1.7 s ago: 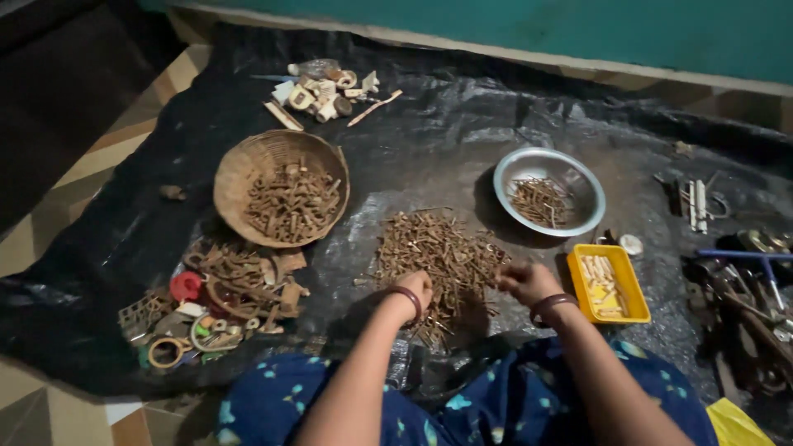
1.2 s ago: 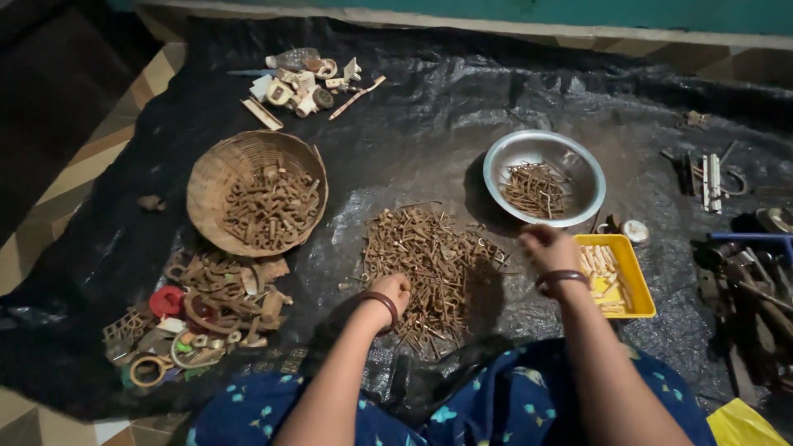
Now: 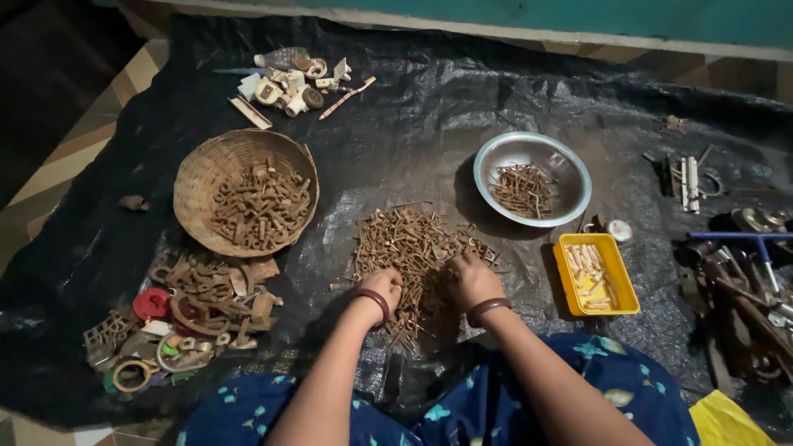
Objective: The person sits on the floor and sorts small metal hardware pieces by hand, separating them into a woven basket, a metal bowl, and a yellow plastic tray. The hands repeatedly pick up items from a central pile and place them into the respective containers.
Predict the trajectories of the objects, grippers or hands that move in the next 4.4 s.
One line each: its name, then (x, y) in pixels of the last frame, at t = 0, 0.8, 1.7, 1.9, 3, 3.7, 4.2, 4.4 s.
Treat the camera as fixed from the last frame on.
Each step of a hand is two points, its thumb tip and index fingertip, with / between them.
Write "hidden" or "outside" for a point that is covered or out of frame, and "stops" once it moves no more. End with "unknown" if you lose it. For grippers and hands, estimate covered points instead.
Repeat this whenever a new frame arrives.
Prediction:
thin rusty nail: hidden hidden hidden hidden (442, 261) (535, 210) hidden hidden
right hand: (450, 281)/(447, 266) (431, 294)/(433, 275) (491, 263)/(488, 264) (533, 227)/(536, 218) (442, 264)/(443, 253) (513, 230)/(514, 221) (470, 256)/(468, 246) (451, 278)/(441, 249)

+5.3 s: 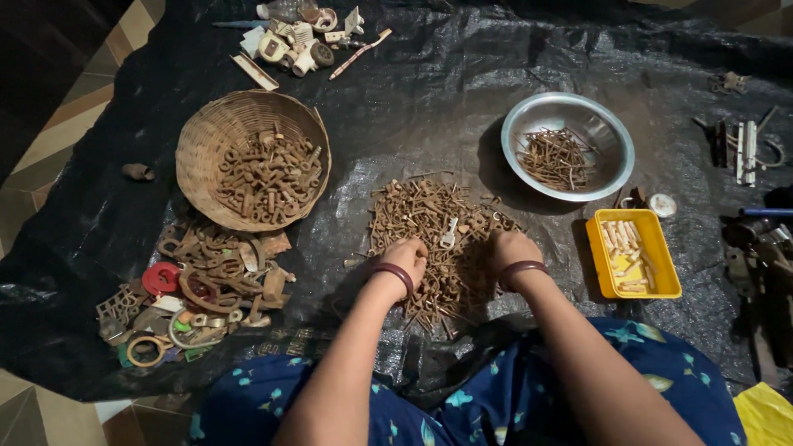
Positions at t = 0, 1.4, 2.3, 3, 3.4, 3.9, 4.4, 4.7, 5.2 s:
small rusty bolt: hidden hidden hidden hidden hidden hidden (458, 234) (449, 249) hidden
left hand: (422, 259)/(422, 255) (313, 203)/(301, 187) (416, 278)/(415, 270) (356, 214)/(349, 228) (366, 230)/(369, 224) (388, 270)/(391, 259) (406, 244)/(408, 240) (441, 246)/(441, 252) (295, 187)/(289, 182)
right hand: (493, 254)/(495, 246) (486, 237)/(483, 227) (479, 231)/(489, 221) (448, 280)/(447, 257) (429, 282)/(416, 255) (427, 284)/(427, 252) (472, 237)/(480, 219) (460, 251)/(464, 232) (482, 233)/(484, 221)

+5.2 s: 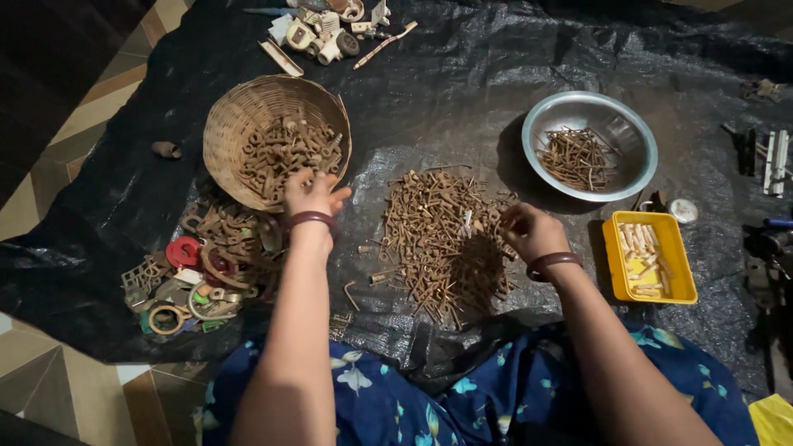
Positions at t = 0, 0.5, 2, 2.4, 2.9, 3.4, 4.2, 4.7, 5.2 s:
pile of rusty nails and screws: (444, 242) (448, 235) (451, 241) (448, 246) (455, 238) (456, 245) (461, 245) (459, 237) (461, 228)
silver key-shaped piece: (467, 223) (467, 223) (467, 223) (467, 223) (467, 223) (467, 223) (467, 223) (440, 257) (435, 233)
left hand: (320, 175)/(315, 171) (410, 230)/(405, 217) (387, 236)/(381, 223) (381, 218)/(383, 212) (372, 212)/(374, 207) (389, 211)/(390, 208) (432, 271)/(419, 256) (458, 287)/(433, 263) (455, 255)/(434, 235)
right hand: (503, 231)/(506, 219) (454, 239)/(457, 205) (420, 205)/(428, 182) (432, 243)/(436, 224) (400, 293)/(386, 274) (401, 209)/(402, 179) (509, 294)/(532, 257) (459, 304)/(500, 262) (464, 263)/(476, 241)

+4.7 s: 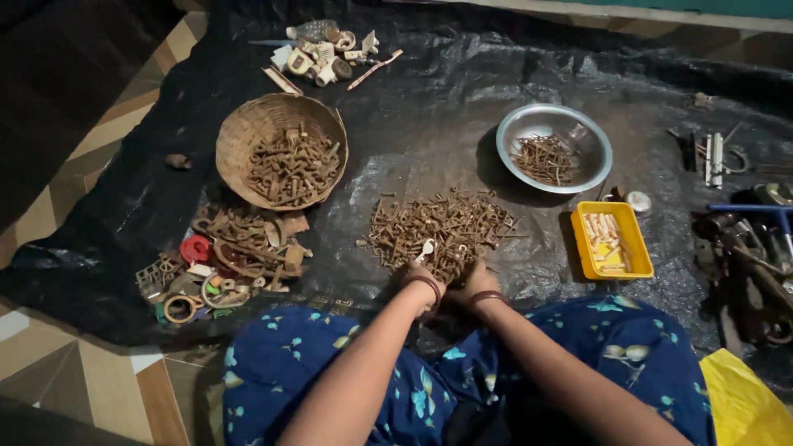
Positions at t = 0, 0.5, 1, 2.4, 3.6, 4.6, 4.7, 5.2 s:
silver key-shaped piece: (425, 250) (421, 232) (418, 230) hidden hidden hidden hidden hidden
flat rusty metal strip: hidden hidden hidden hidden hidden (477, 213) (467, 210) (331, 217)
left hand: (442, 279)/(419, 261) (439, 252)/(420, 236) (402, 238)/(404, 230) (365, 228)/(364, 224) (401, 252)/(401, 244) (403, 224)/(405, 224) (406, 228)/(407, 229) (410, 255)/(414, 247)
right hand: (443, 294)/(478, 257) (447, 258)/(457, 240) (470, 232)/(471, 212) (464, 249)/(466, 236) (492, 226)/(483, 221) (480, 224)/(484, 212) (476, 229)/(478, 217) (385, 223)/(388, 215)

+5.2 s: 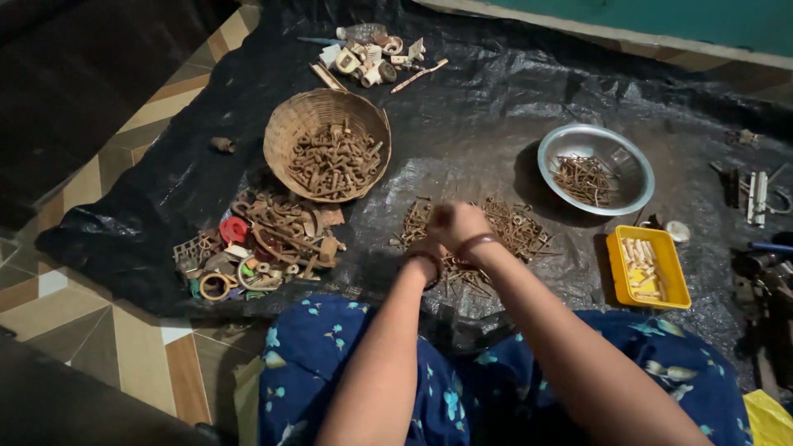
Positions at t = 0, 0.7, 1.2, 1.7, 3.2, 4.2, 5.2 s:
flat rusty metal strip: (369, 215) (129, 202) stops
long rusty nail: (458, 250) (460, 248) (477, 245) (577, 232) hidden hidden hidden
left hand: (440, 261)/(444, 253) (449, 234)/(453, 232) (449, 227)/(454, 226) (445, 231)/(452, 219) (434, 234)/(436, 228) (439, 241)/(443, 235) (443, 244)/(446, 240)
right hand: (427, 225)/(430, 218) (530, 257)/(530, 249) (503, 253)/(495, 249) (576, 229)/(567, 226) (519, 237)/(520, 225) (523, 250)/(525, 242) (532, 243)/(535, 241)

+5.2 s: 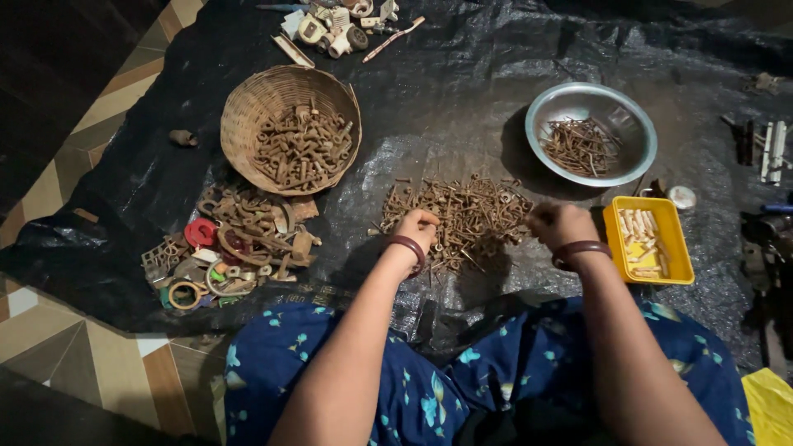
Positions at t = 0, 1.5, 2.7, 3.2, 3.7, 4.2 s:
left hand: (432, 227)/(436, 222) (432, 230)/(437, 226) (437, 231)/(442, 226) (440, 233)/(442, 228) (447, 229)/(446, 224) (427, 242)/(414, 239)
right hand: (528, 220)/(532, 217) (480, 240)/(480, 226) (567, 183)/(570, 175) (506, 206)/(510, 196) (482, 213)/(483, 210) (483, 247)/(481, 238)

